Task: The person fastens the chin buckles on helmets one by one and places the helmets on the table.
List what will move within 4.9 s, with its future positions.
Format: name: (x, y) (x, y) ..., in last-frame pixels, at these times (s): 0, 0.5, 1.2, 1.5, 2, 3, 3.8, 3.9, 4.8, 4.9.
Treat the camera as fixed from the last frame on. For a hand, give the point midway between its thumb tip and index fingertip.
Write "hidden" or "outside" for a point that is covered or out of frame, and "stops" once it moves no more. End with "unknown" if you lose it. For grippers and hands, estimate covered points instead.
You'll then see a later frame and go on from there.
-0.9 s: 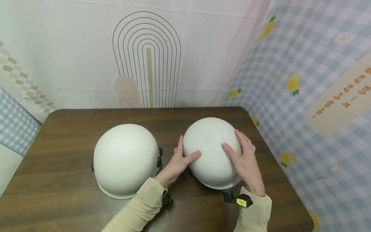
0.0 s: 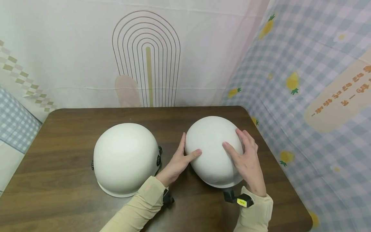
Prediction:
right hand: (232, 135) (234, 136) (234, 136) (235, 136) (238, 135) (239, 137) (239, 136) (239, 136) (233, 136) (233, 135)

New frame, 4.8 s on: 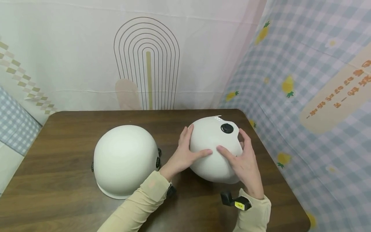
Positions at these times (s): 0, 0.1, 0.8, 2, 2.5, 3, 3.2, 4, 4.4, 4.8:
white helmet with chin strap: (216, 150) (215, 149) (213, 151) (210, 151) (210, 152) stops
left hand: (202, 136) (202, 136) (203, 138) (208, 140) (207, 142) (204, 142) (203, 142) (194, 142) (190, 145) (187, 148)
right hand: (231, 137) (231, 137) (228, 137) (224, 139) (226, 141) (228, 145) (227, 147) (230, 146) (232, 143) (231, 142)

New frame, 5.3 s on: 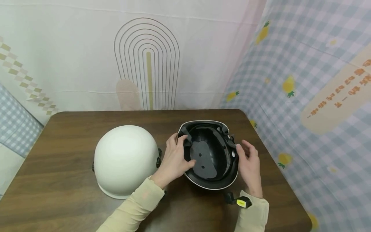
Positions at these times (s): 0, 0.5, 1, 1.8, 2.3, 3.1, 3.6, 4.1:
left hand: (191, 147) (193, 143) (191, 143) (191, 137) (191, 142) (190, 137) (193, 135) (192, 135)
right hand: (241, 142) (246, 147) (238, 145) (277, 145) (306, 149) (291, 140) (240, 135) (218, 141)

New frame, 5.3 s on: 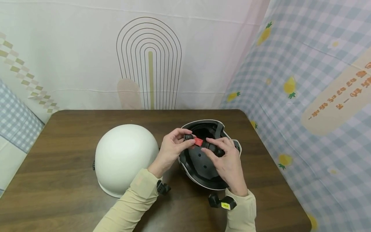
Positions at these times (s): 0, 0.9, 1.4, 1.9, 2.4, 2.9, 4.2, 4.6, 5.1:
left hand: (194, 138) (195, 138) (196, 141) (197, 141) (198, 141) (199, 144) (200, 145) (196, 138) (191, 141)
right hand: (205, 145) (210, 146) (209, 145) (213, 144) (213, 144) (211, 146) (208, 146) (212, 141) (208, 143)

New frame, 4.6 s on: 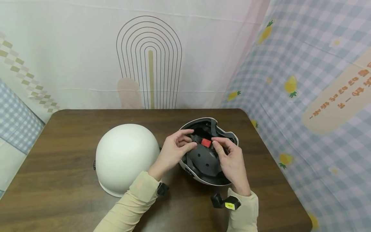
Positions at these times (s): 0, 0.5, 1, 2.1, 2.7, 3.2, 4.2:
left hand: (197, 138) (192, 140) (180, 140) (186, 143) (185, 143) (181, 143) (178, 142)
right hand: (213, 141) (209, 143) (193, 154) (181, 160) (183, 158) (184, 155) (188, 148)

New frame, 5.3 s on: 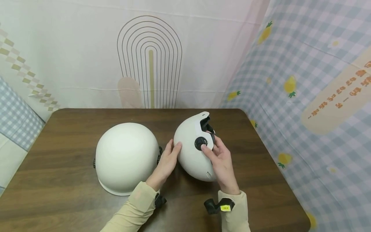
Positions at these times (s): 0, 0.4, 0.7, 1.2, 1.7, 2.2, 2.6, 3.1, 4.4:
white helmet with chin strap: (197, 147) (196, 147) (196, 147) (199, 145) (200, 146) (204, 146) stops
right hand: (204, 139) (205, 139) (206, 138) (213, 136) (218, 134) (226, 133) (229, 134) (232, 134) (233, 132)

